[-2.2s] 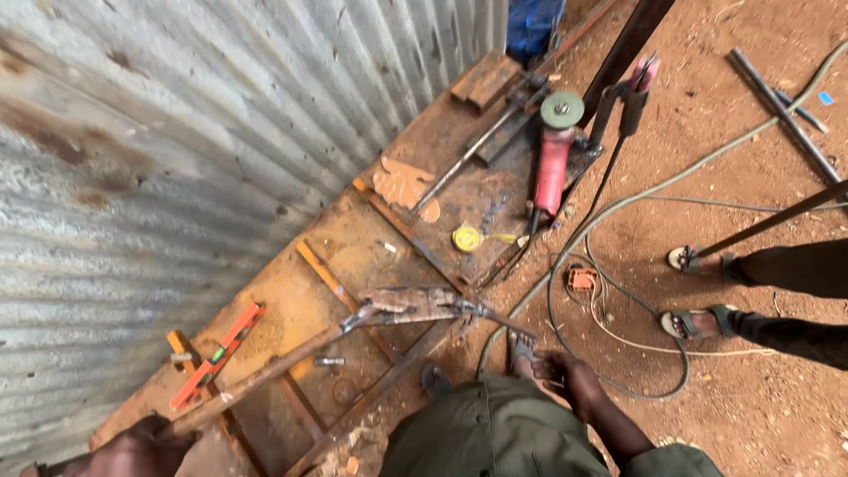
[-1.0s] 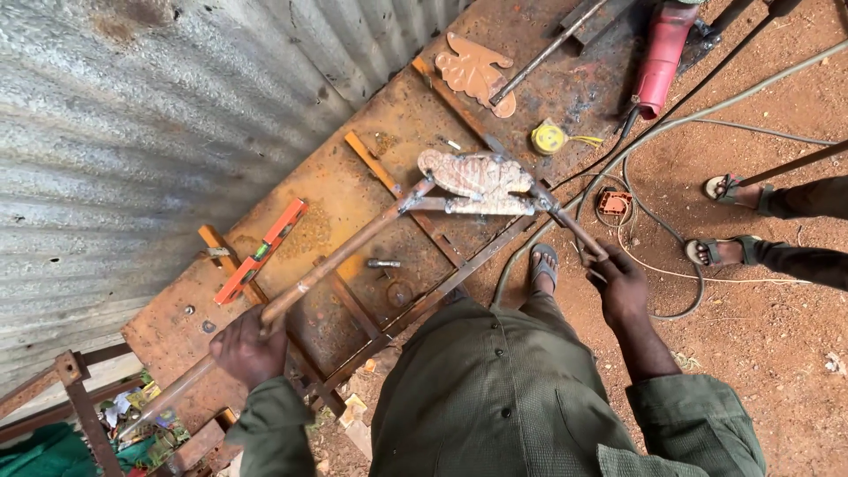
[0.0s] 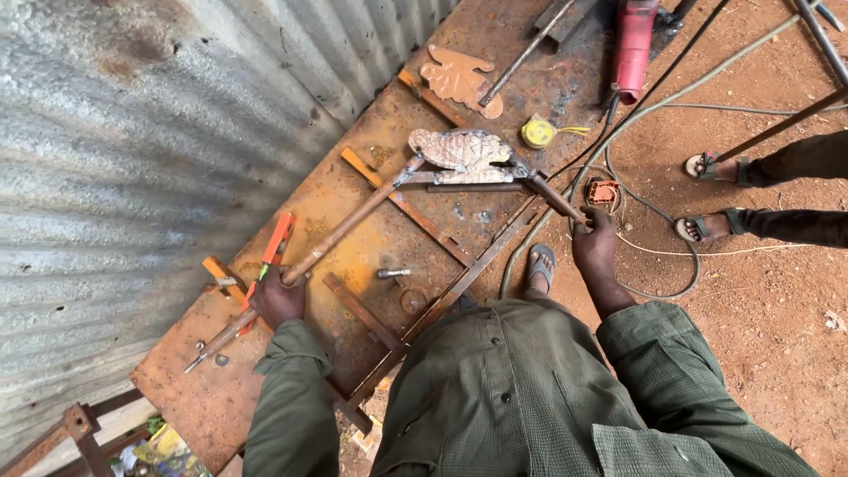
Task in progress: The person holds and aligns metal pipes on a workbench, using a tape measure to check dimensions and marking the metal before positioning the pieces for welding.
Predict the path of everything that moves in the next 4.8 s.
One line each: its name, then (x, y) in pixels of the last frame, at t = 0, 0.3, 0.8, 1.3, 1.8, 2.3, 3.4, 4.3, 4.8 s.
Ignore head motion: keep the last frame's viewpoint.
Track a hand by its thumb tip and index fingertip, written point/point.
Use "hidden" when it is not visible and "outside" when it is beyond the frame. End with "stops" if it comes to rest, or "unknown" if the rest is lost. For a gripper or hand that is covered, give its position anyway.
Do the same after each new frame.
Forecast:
welded pipe frame with silver bird ornament: (395, 183) (412, 188) (423, 203) (416, 194) (416, 187) (398, 197) (400, 203) (410, 190) (385, 194)
long metal pipe with curved end: (784, 125) (784, 125) (784, 125) (784, 125) (784, 125) (784, 125) (784, 125) (611, 123) (600, 148)
left hand: (307, 275)/(288, 270) (322, 288)/(306, 283) (332, 303)/(316, 295) (327, 297)/(313, 287) (326, 285)/(315, 272) (316, 299)/(304, 287) (319, 299)/(314, 285) (453, 228)/(438, 210) (409, 290)/(395, 281)
right hand: (577, 225)/(585, 211) (596, 218)/(598, 212) (611, 229)/(608, 222) (595, 230)/(601, 216) (607, 241)/(608, 222) (580, 230)/(583, 216) (576, 179)/(552, 177) (558, 180)/(537, 178) (509, 236)/(491, 233)

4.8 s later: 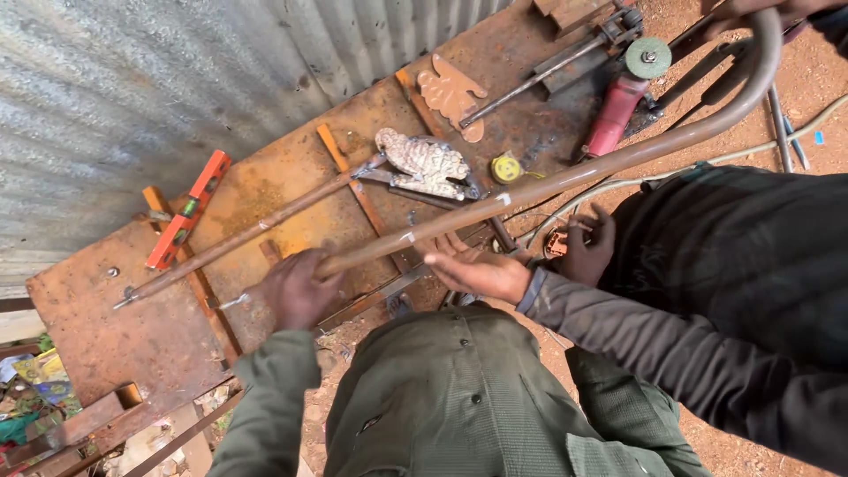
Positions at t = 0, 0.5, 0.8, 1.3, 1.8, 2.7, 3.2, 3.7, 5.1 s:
long metal pipe with curved end: (556, 183) (577, 267) (574, 289) (472, 281) (434, 351) (450, 339) (439, 355) (604, 185) (502, 400)
left hand: (341, 264)/(329, 250) (324, 377)/(306, 371) (314, 391)/(297, 377) (218, 350)/(210, 327) (225, 305)/(220, 280) (184, 280)/(180, 253) (158, 219)/(152, 208) (218, 66)/outside outside/(449, 438)
right hand: (453, 241)/(436, 232) (652, 143)/(716, 113) (712, 122)/(729, 98) (648, 205)/(659, 193) (654, 328)/(671, 315) (664, 310)/(677, 301) (674, 367)/(684, 352) outside (454, 393)/(479, 368)

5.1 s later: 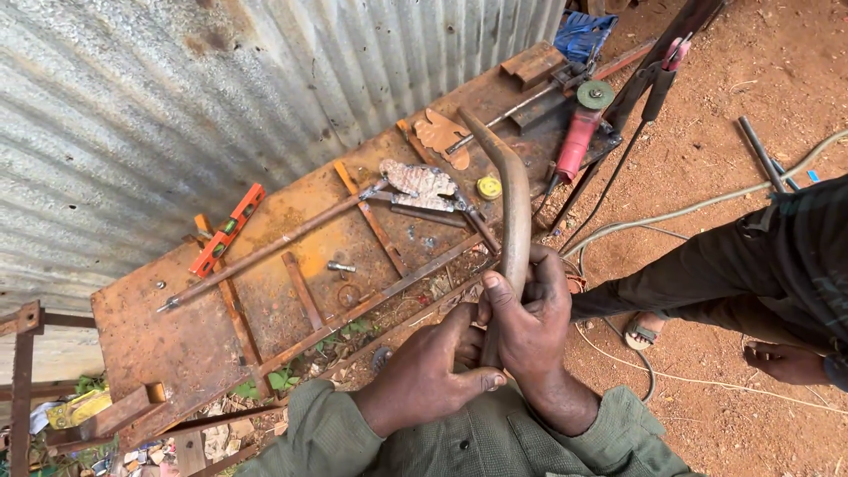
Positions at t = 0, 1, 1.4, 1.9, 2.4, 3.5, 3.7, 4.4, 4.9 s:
long metal pipe with curved end: (514, 179) (339, 197) (337, 202) (320, 255) (352, 302) (359, 260) (354, 277) (389, 267) (385, 256)
left hand: (501, 380)/(490, 327) (310, 272)/(299, 249) (294, 276)/(280, 258) (152, 402)/(151, 381) (215, 398)/(214, 393) (229, 369)/(236, 375) (230, 363)/(229, 363) (264, 355)/(264, 354) (271, 355)/(266, 349)
right hand: (489, 275)/(506, 260) (452, 200)/(450, 191) (465, 203)/(463, 201) (459, 184)/(428, 191) (430, 278)/(425, 274) (397, 239)/(396, 234) (417, 247)/(413, 246) (466, 235)/(460, 236) (468, 216)/(461, 216)

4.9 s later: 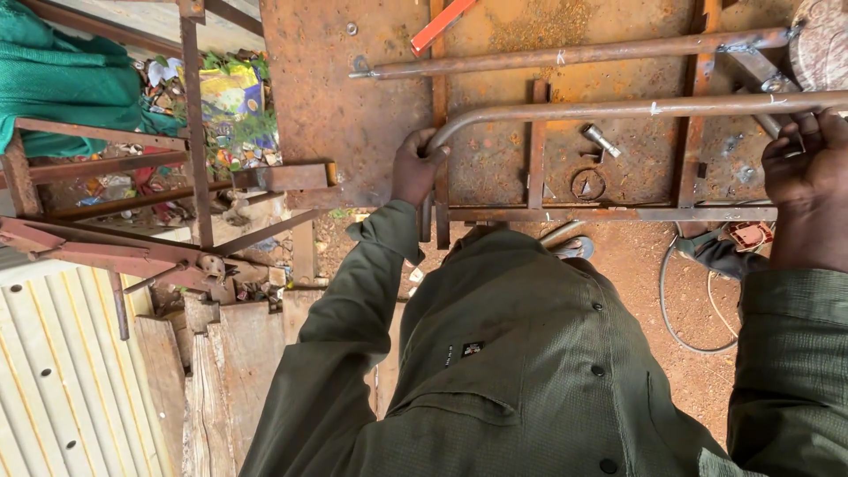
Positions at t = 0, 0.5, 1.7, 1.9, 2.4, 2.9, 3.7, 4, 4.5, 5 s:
long metal pipe with curved end: (669, 107) (674, 97) (681, 77) (684, 85) (665, 87) (660, 100) (670, 92) (663, 106) (636, 99) (636, 93)
left hand: (444, 148)/(438, 134) (449, 131)/(440, 118) (453, 117)/(444, 106) (456, 128)/(453, 116) (443, 194)/(433, 179) (436, 196)/(428, 185) (446, 199)/(426, 182) (441, 211)/(432, 197) (427, 221)/(433, 209) (431, 219)/(433, 216)
right hand: (833, 117)/(820, 109) (825, 107)/(809, 103) outside outside (745, 156)/(741, 155) (784, 168)/(777, 170) (743, 212)/(738, 210) (699, 256)/(696, 254) (530, 320)/(528, 314) (551, 315)/(549, 310)

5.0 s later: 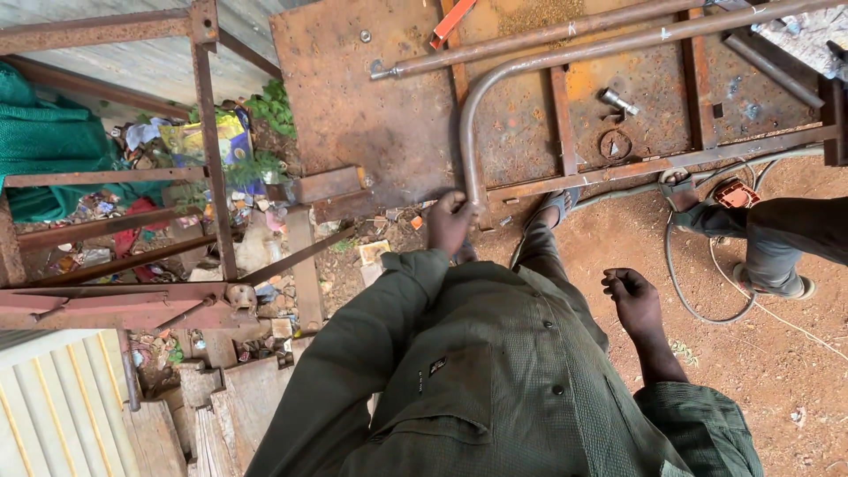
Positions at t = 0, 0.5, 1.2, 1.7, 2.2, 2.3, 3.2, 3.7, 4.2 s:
long metal pipe with curved end: (665, 33) (672, 23) (615, 5) outside outside outside outside (619, 29) (634, 33)
left hand: (473, 203)/(474, 201) (475, 192)/(476, 195) (457, 172)/(460, 175) (479, 152)/(484, 159) (519, 153)/(521, 165) (520, 154)/(521, 166) (477, 170)/(483, 181) (458, 204)/(462, 215) (463, 191)/(465, 211)
right hand: (611, 277)/(606, 274) (622, 283)/(617, 282) (622, 280)/(617, 282) (635, 275)/(631, 278) (637, 273)/(631, 274) (633, 276)/(628, 277) (693, 260)/(680, 251) outside outside

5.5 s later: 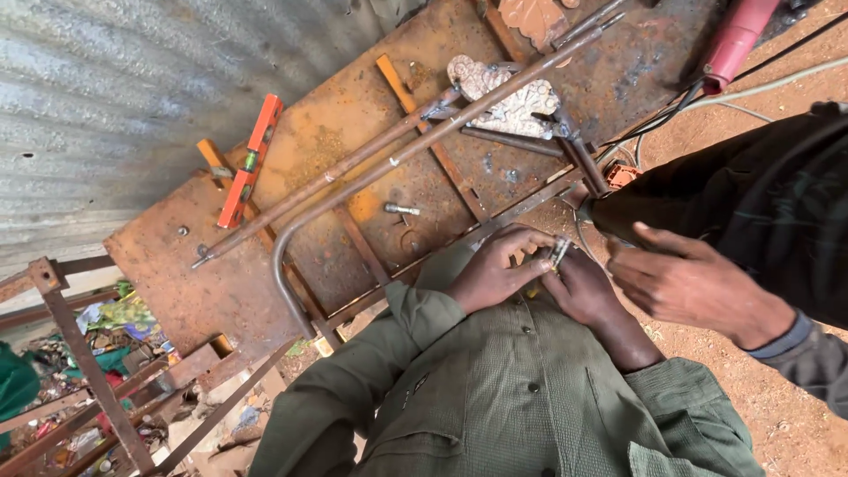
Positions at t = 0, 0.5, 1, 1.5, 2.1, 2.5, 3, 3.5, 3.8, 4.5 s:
yellow tape measure: (556, 257) (536, 276) (679, 240) (675, 216) (678, 191) (687, 187) (683, 173) (679, 210) (612, 242) (574, 260)
left hand: (545, 266)/(546, 245) (519, 244)/(520, 251) (467, 157)/(471, 162) (473, 147)/(467, 147) (468, 145)/(464, 148) (467, 144)/(462, 144) (466, 142)/(461, 143) (491, 158)/(487, 163) (550, 225)/(548, 232) (510, 211)/(525, 227)
right hand: (536, 271)/(539, 252) (518, 282)/(532, 259) (654, 240)/(663, 225) (662, 216)/(663, 215) (659, 193)/(666, 192) (672, 188)/(679, 187) (670, 170)/(683, 170) (659, 210)/(664, 210) (591, 250)/(587, 246) (549, 268)/(561, 228)

